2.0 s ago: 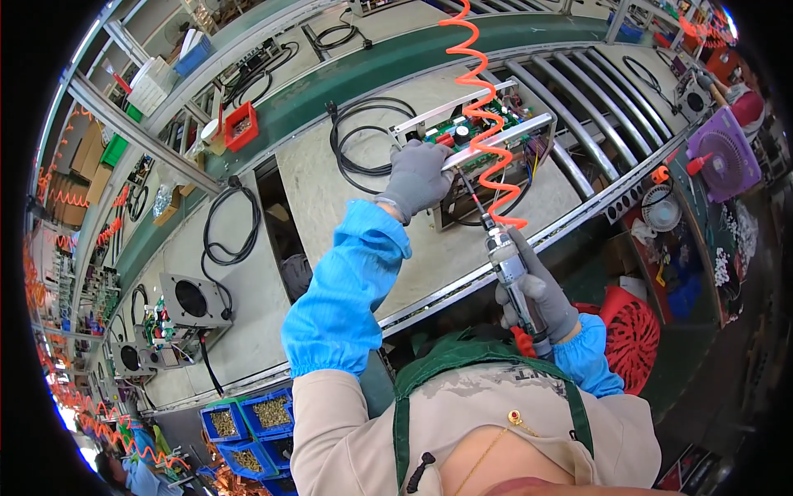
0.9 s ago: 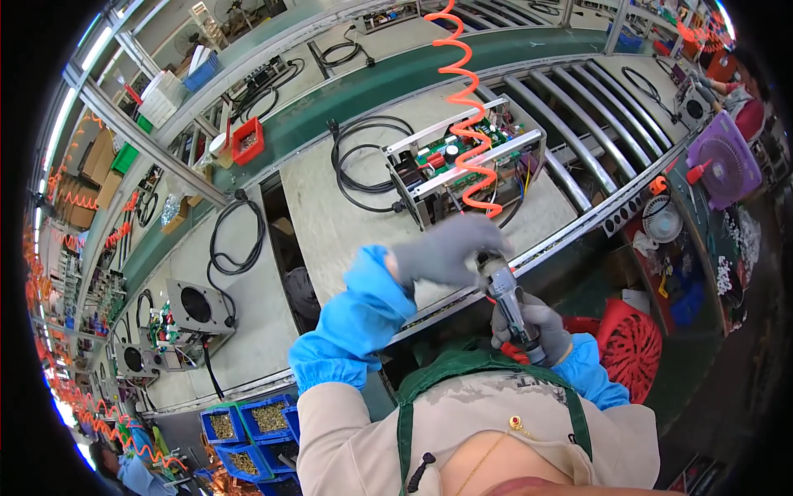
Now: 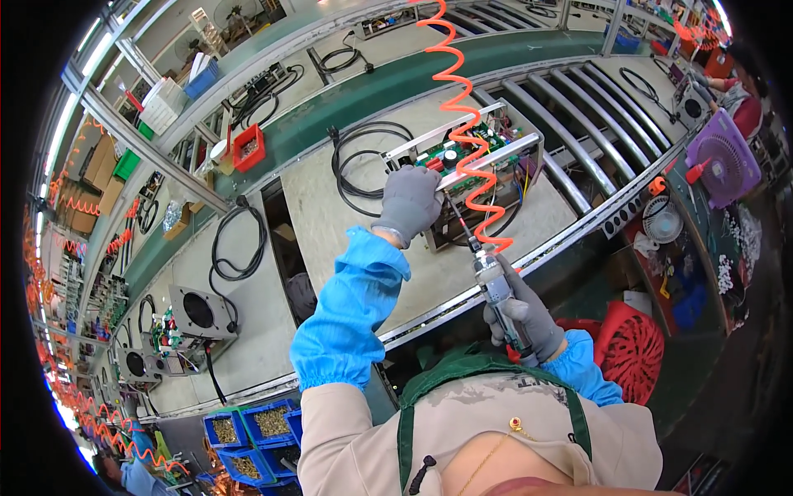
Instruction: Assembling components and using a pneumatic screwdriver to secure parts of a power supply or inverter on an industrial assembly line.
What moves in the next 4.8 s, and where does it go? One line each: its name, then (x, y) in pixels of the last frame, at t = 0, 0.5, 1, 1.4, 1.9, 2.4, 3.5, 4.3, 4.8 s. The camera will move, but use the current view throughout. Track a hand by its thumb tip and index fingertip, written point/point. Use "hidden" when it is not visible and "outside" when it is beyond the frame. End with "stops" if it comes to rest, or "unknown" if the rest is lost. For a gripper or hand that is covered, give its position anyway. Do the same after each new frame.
silver pneumatic screwdriver with orange coiled hose: (496, 288) (492, 293) (497, 291) (499, 282) (503, 286) (530, 286) (487, 236) (499, 227) (613, 120)
left hand: (437, 195)/(432, 185) (438, 195)/(436, 186) (438, 197)/(437, 187) (438, 197)/(436, 181) (448, 207)/(451, 168) (503, 298)/(497, 279) (306, 453)/(297, 452) (291, 448)/(290, 450) (337, 366)/(330, 364)
right hand: (503, 311)/(496, 258) (503, 295)/(492, 310) (500, 299)/(489, 299) (502, 316)/(501, 251) (503, 318)/(500, 254) (545, 335)/(542, 321) (465, 268)/(454, 238) (471, 249)/(467, 220) (617, 131)/(604, 90)

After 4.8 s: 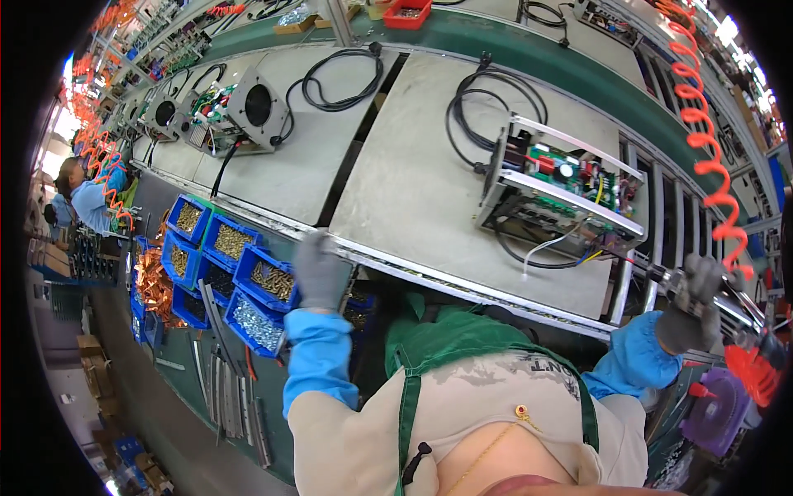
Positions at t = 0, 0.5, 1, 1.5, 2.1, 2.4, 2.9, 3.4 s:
silver pneumatic screwdriver with orange coiled hose: (712, 299) (743, 284) (717, 243) (711, 233) (703, 217) (699, 196) (653, 151) (670, 148)
small black screw: hidden hidden (547, 240) (548, 229) (571, 212) (565, 185) (532, 164) (540, 151)
left hand: (327, 243)/(323, 236) (476, 237)/(469, 228) (557, 248)/(552, 231) (554, 240)/(551, 222) (522, 222)/(500, 185) (531, 198)/(482, 160) (534, 199)/(499, 161) (532, 201)/(500, 161)
right hand: (707, 309)/(729, 272) (742, 307)/(766, 275) (717, 261)/(733, 210) (713, 248)/(726, 195) (707, 224)/(712, 170) (702, 201)/(710, 141) (641, 152)/(637, 92) (672, 167)/(673, 99)

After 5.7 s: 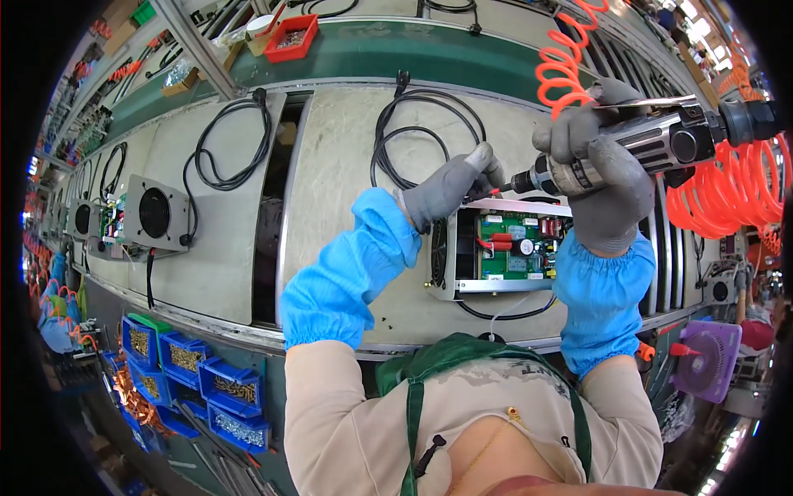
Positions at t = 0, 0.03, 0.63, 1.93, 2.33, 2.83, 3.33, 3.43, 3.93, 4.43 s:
silver pneumatic screwdriver with orange coiled hose: (619, 151) (619, 151) (575, 105) (555, 103) (557, 105) (555, 106) (548, 118) (551, 124) (676, 211) (678, 315)
small black screw: hidden hidden hidden (464, 213) (464, 212) (466, 219) (475, 232) (475, 234) hidden hidden
small black screw: hidden hidden hidden hidden (386, 319) (386, 319) (386, 319) (386, 319) (424, 319) (482, 317)
left hand: (483, 143)/(498, 189) (483, 143)/(498, 189) (490, 162)/(501, 176) (397, 216)/(417, 205) (324, 275)/(336, 263) (338, 296)/(347, 286) (346, 329)/(351, 318) (352, 329)/(355, 319) (381, 314)/(375, 307) (489, 328)/(460, 293)
right hand: (601, 155)/(589, 80) (603, 157)/(590, 80) (538, 123)/(512, 60) (508, 117)/(488, 88) (539, 121)/(502, 110) (522, 119)/(494, 101) (522, 105)/(502, 66) (530, 107)/(505, 61) (701, 179)/(679, 123) (696, 326)/(716, 242)

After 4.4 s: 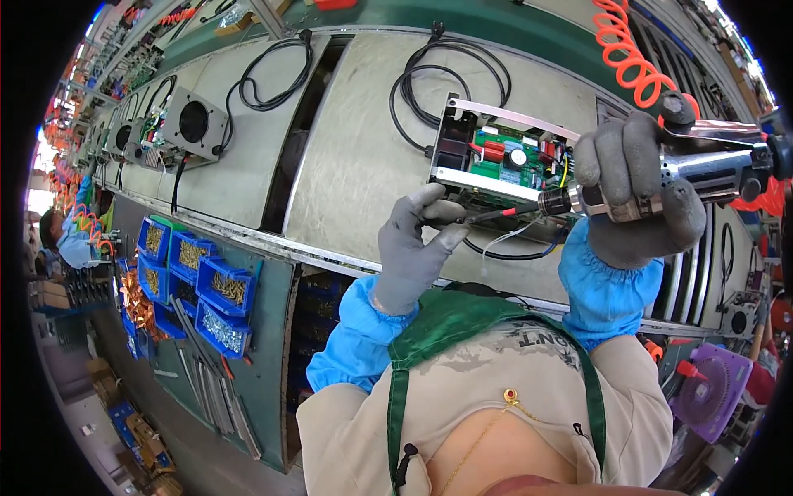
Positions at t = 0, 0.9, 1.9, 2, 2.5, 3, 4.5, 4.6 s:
silver pneumatic screwdriver with orange coiled hose: (657, 177) (680, 211) (607, 133) (602, 129) (564, 107) (537, 100) (689, 189) (710, 238)
small black screw: (460, 222) (494, 214) (436, 173) (434, 174) (407, 179) (396, 178) hidden hidden
left hand: (465, 234)/(438, 189) (476, 201)/(425, 157) (488, 192)/(439, 151) (488, 193)/(440, 149) (488, 198)/(444, 153) (491, 195)/(446, 151) (420, 245)/(420, 241) (455, 238)/(460, 238)
right hand: (690, 204)/(676, 75) (703, 223)/(708, 125) (609, 129)/(583, 47) (596, 128)/(573, 40) (527, 123)/(503, 11) (529, 118)/(483, 17) (719, 256)/(733, 98) (731, 289)/(758, 172)

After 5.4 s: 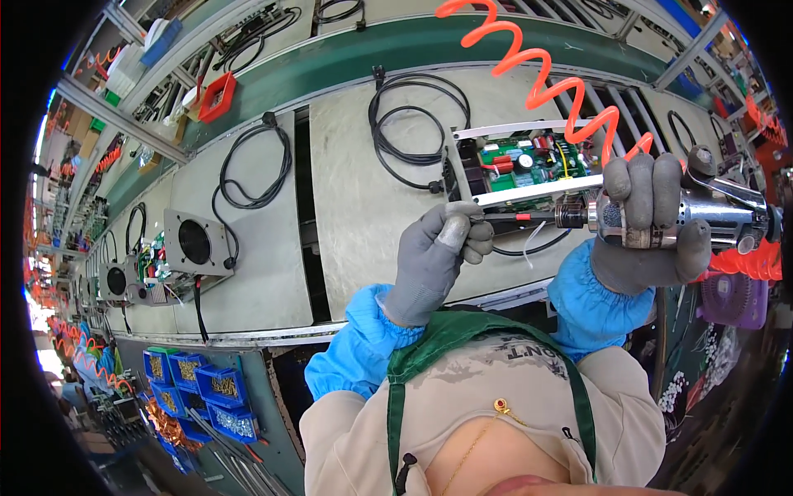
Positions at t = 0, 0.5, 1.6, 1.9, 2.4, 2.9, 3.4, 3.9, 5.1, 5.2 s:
silver pneumatic screwdriver with orange coiled hose: (665, 219) (716, 247) (712, 213) (709, 214) (708, 215) (718, 220) (718, 174) (692, 139) (678, 126) (677, 126)
small black screw: (478, 218) (556, 205) (573, 176) (571, 177) (589, 169) (605, 167) (619, 119) (605, 106) stops
left hand: (457, 217)/(477, 211) (542, 204)/(551, 190) (569, 172)/(571, 159) (566, 169)/(570, 156) (567, 153)/(571, 147) (545, 160)/(553, 158) (575, 118)/(567, 117) (575, 126)/(565, 129) (571, 127)/(562, 137) (572, 129)/(559, 138)
right hand: (705, 233)/(702, 128) (742, 263)/(753, 197) (732, 224)/(736, 173) (732, 224)/(734, 172) (730, 226)/(734, 179) (737, 239)/(743, 192) (733, 179)/(735, 139) (695, 129)/(698, 103) (666, 110)/(676, 80) (659, 105)/(673, 79)

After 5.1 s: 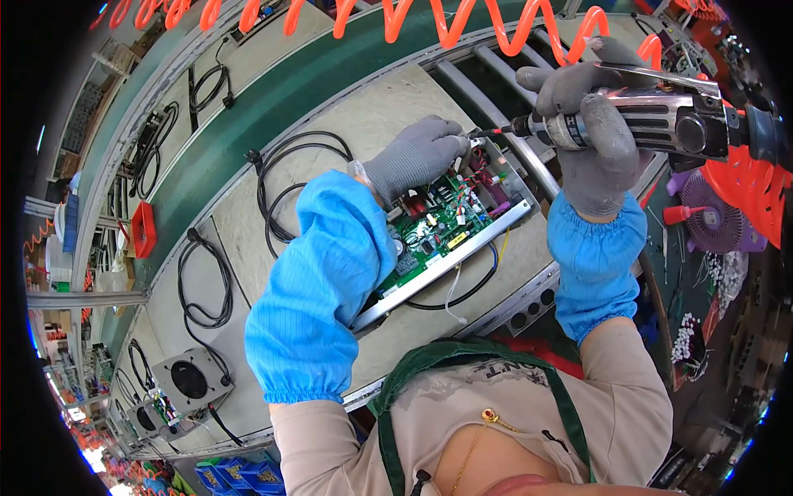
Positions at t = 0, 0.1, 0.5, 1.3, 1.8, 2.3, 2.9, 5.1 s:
silver pneumatic screwdriver with orange coiled hose: (619, 122) (616, 120) (602, 99) (590, 91) (541, 43) (508, 33) (499, 30) (574, 6)
left hand: (463, 142)/(459, 153) (465, 144)/(456, 156) (473, 161)/(455, 150) (477, 167)/(477, 132) (478, 167)/(470, 131) (480, 166)/(475, 133) (479, 148)/(461, 135) outside
right hand: (592, 98)/(598, 30) (576, 92)/(591, 30) (557, 83)/(555, 28) (533, 85)/(530, 49) (491, 34)/(487, 17) (462, 42)/(461, 19) (454, 22)/outside (556, 13)/outside

